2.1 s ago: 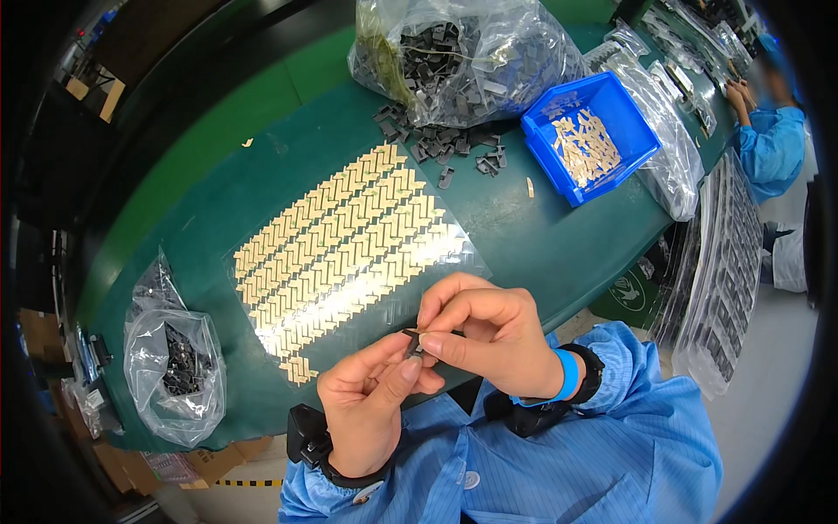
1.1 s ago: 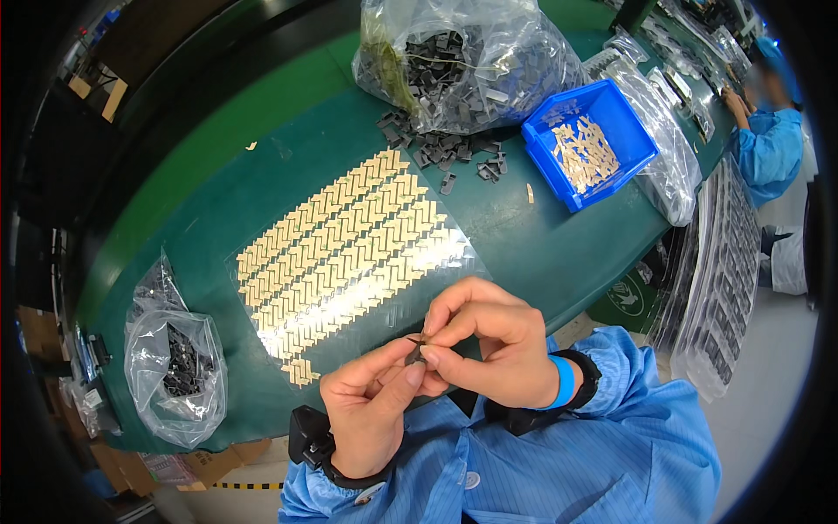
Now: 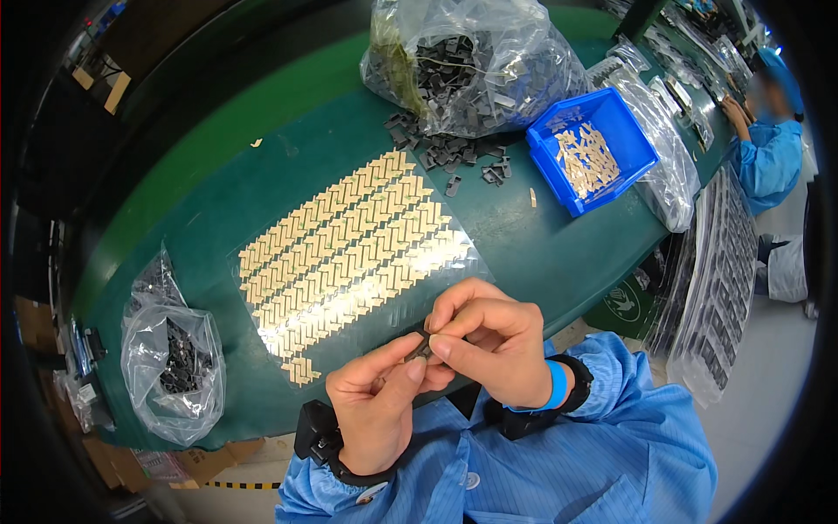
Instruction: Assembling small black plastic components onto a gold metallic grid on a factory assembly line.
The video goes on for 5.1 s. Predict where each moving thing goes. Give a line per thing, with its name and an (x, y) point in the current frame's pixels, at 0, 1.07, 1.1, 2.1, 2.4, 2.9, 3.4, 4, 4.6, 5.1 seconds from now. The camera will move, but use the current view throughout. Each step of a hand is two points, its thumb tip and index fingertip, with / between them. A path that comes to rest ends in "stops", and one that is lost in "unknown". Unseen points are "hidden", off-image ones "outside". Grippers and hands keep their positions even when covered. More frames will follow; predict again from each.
small black plastic component: (420, 352) (408, 340) stops
left hand: (414, 367)/(415, 335) (402, 349)/(402, 322) (402, 350)/(402, 322) stops

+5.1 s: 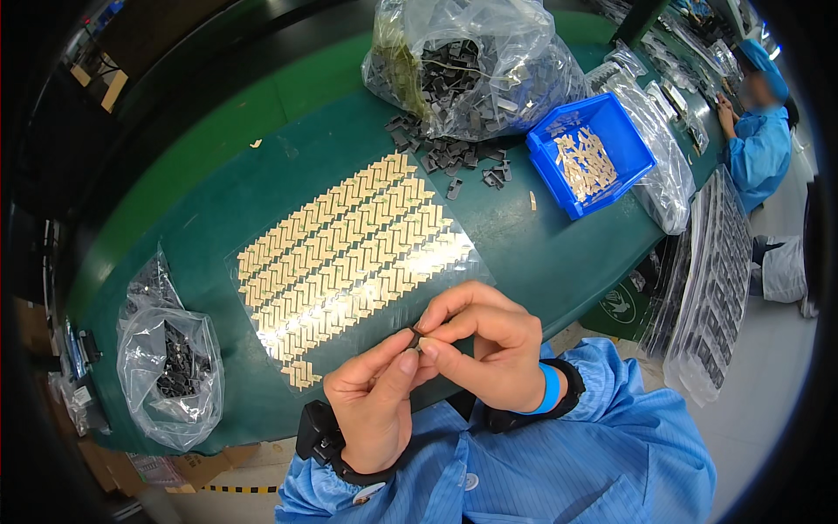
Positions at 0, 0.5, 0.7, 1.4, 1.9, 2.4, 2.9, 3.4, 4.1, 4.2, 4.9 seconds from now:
small black plastic component: (412, 346) (412, 347) (413, 347) (415, 348) (411, 348) (415, 350) (404, 360) (421, 379) (401, 345) (400, 338) (156, 434)
left hand: (404, 361)/(404, 331) (402, 360)/(405, 334) (401, 361)/(404, 335) (401, 360)/(406, 336) (400, 359)/(406, 338) (396, 360)/(404, 335) (409, 377)/(388, 343) (421, 387)/(386, 332) (379, 356)/(399, 335) (377, 353)/(404, 339) (167, 443)/(148, 434)

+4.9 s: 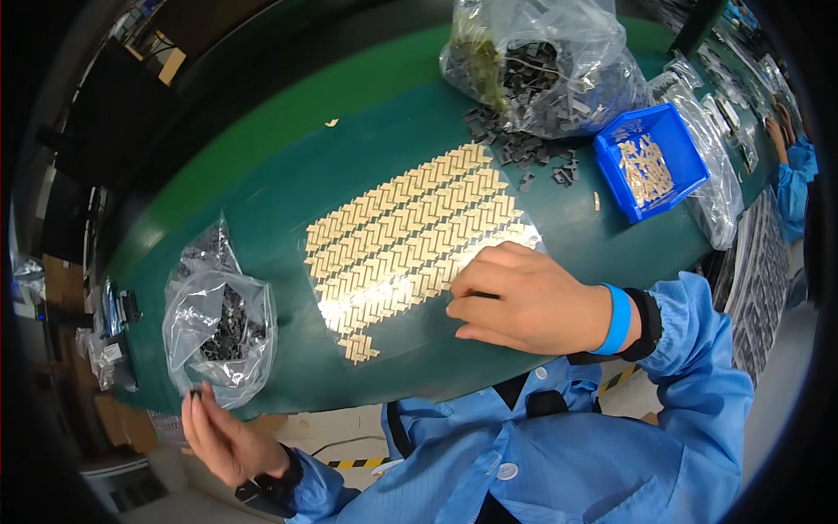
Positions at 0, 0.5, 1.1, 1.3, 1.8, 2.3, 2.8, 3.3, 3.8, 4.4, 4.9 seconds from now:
thin black adhesive piece: hidden hidden (390, 365) (397, 358) (405, 302) (420, 336) (423, 331) (425, 326) (428, 322) (444, 333) (448, 334)
left hand: (206, 403)/(187, 392) (357, 399)/(368, 391) (381, 377)/(398, 373) (388, 369)/(405, 369) (365, 347)/(378, 348) (423, 352)/(411, 339) (433, 352)/(445, 337) (441, 348)/(450, 331) (419, 338)/(439, 323) (438, 342)/(442, 322) (444, 345)/(442, 327)
right hand: (474, 332)/(466, 310) (456, 325)/(450, 310) (424, 368)/(412, 349) (411, 369)/(406, 350) (423, 312)/(423, 308) (434, 345)/(437, 345) (462, 358)/(454, 342) (463, 351)/(463, 335) (474, 321)/(465, 313) (469, 331)/(465, 329) (464, 340)/(451, 330)

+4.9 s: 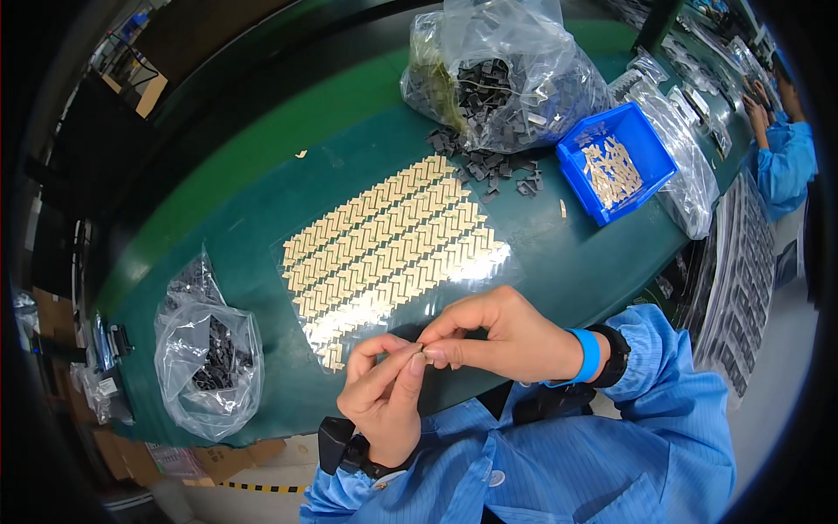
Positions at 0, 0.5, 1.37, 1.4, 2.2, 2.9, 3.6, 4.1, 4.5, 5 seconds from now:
thin black adhesive piece: (424, 351) (423, 348) (462, 374) (463, 374) (533, 294) (580, 227) (473, 287) (448, 311) (478, 313) (449, 332)
small black plastic component: hidden hidden hidden hidden hidden hidden (489, 336) (478, 345) (460, 333) (445, 345)
small tan backing paper piece: (431, 359) (433, 354) (601, 150) (601, 150) hidden hidden hidden hidden hidden hidden
left hand: (419, 361)/(416, 345) (409, 358)/(423, 350) (458, 383)/(477, 378) (461, 382)/(481, 378) (498, 347)/(517, 331) (501, 205)/(501, 198) (466, 335)/(480, 317) (452, 353)/(466, 326) (434, 341)/(450, 311) (437, 343)/(448, 322)
right hand: (436, 355)/(424, 347) (440, 351)/(433, 345) (611, 157)/(612, 149) (600, 186)/(598, 180) (533, 321)/(530, 316) (603, 232)/(600, 229) (505, 340)/(507, 284) (481, 352)/(484, 303) (505, 317)/(500, 306) (487, 328)/(479, 326)

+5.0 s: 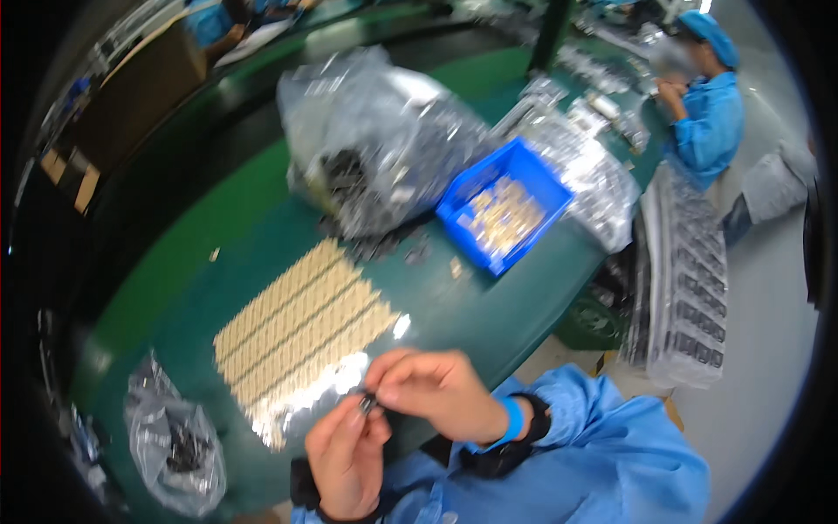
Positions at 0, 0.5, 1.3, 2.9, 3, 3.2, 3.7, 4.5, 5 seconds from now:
left hand: (357, 406)/(365, 386) (373, 415)/(368, 390) (377, 413)/(368, 389) (367, 412)/(369, 395) (367, 412)/(367, 394) (368, 414)/(362, 396) (361, 413)/(359, 395) (360, 406)/(358, 387) (365, 407)/(362, 387)
right hand: (394, 389)/(385, 388) (395, 397)/(392, 391) (392, 396)/(394, 392) (387, 404)/(391, 396) (390, 397)/(392, 395) (385, 404)/(390, 397) (382, 398)/(387, 393) stops

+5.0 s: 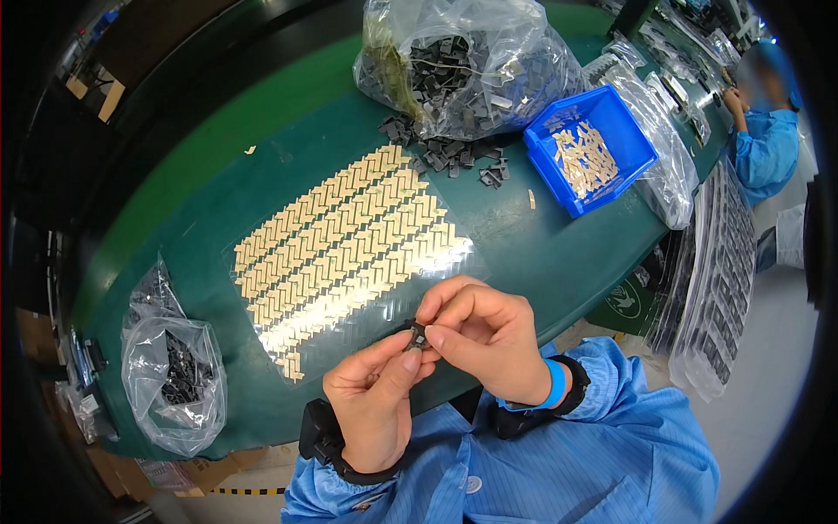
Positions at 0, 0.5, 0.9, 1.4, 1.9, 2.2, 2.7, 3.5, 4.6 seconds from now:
small black plastic component: (416, 341) (416, 345) (406, 348) (414, 354) (415, 370) (416, 377) (411, 362) (168, 445) (158, 333)
small tan backing paper strip: (532, 199) (532, 199) (532, 199) (532, 199) (532, 199) (532, 199) (532, 199) (505, 201) hidden
left hand: (406, 355)/(404, 330) (402, 358)/(402, 334) (398, 361)/(392, 340) (412, 370)/(392, 338) (417, 380)/(395, 339) (422, 386)/(401, 338) (391, 369)/(423, 352) (186, 454)/(172, 444) (177, 350)/(172, 342)
right hand: (431, 340)/(434, 335) (428, 345)/(434, 341) (432, 334)/(442, 314) (431, 349)/(417, 345) (422, 367)/(447, 359) (423, 372)/(445, 363) (419, 360)/(432, 350) (536, 217)/(523, 191) (606, 166)/(602, 155)

